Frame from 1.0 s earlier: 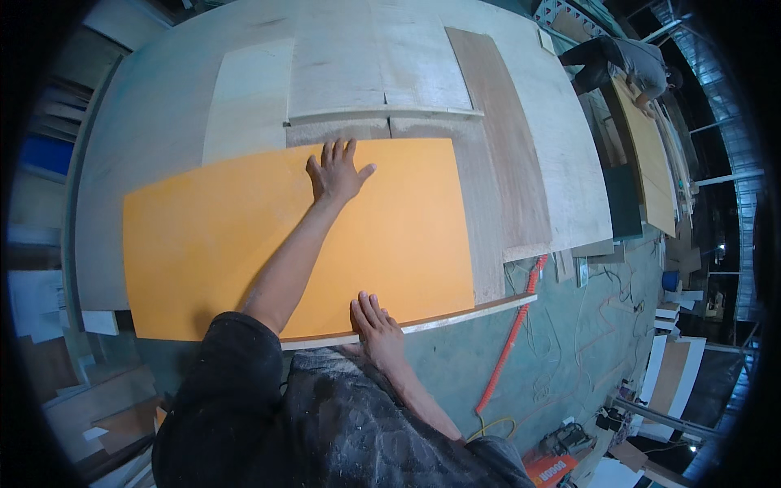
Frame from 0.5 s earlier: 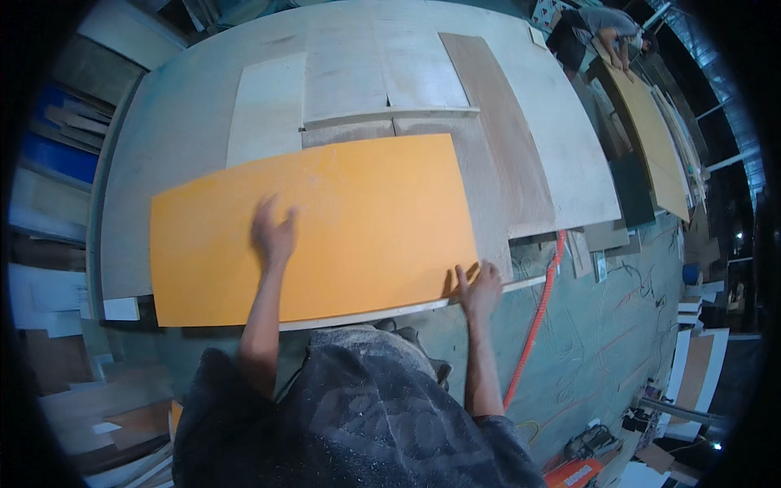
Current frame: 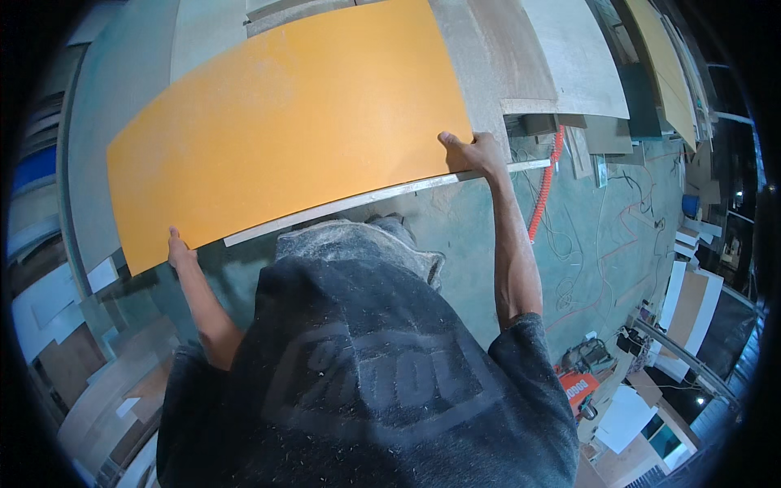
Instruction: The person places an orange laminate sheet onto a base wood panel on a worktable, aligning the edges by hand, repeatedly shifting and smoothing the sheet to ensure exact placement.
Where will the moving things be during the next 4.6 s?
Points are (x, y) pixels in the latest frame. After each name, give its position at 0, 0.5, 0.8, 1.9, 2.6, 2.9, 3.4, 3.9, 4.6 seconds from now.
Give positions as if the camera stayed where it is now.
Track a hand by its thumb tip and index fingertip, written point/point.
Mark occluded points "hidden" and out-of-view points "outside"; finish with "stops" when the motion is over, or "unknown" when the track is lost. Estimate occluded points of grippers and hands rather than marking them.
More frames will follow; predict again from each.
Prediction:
orange laminate sheet: (290, 128) (301, 128) (298, 129) (299, 132) (290, 134) (277, 128) (285, 125) (278, 88) (272, 40)
wooden sled panel with edge rails: (390, 193) (390, 193) (390, 193) (390, 193) (390, 193) (390, 193) (390, 201) (385, 143) (371, 68)
left hand: (173, 225)/(179, 226) (177, 224)/(182, 223) (176, 224)/(181, 224) (180, 232)/(186, 235) (178, 237)/(190, 237) (198, 169)/(170, 176) (350, 61)/(335, 31) (341, 26)/(328, 2) outside
right hand: (444, 138)/(464, 146) (452, 132)/(473, 141) (453, 134)/(480, 143) (464, 146)/(487, 155) (462, 150)/(483, 157) (407, 182)/(432, 150) (337, 217)/(346, 170) (328, 172)/(339, 120) (309, 104)/(325, 54)

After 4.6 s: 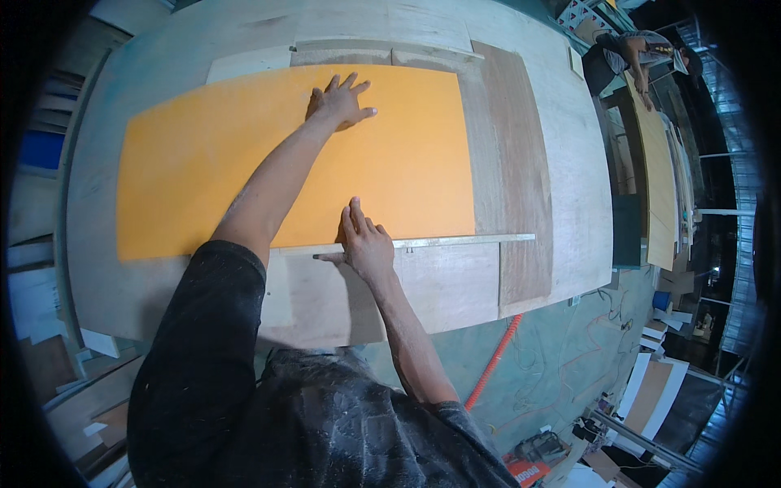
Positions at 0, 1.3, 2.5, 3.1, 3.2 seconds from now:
left hand: (374, 114)/(368, 83) (363, 99)/(342, 59) (378, 111)/(362, 72) (241, 149)/(219, 135) (211, 167)/(188, 160)
right hand: (328, 260)/(351, 209) (328, 261)/(354, 204) (338, 268)/(354, 214) (425, 222)/(448, 216) (449, 218)/(474, 216)

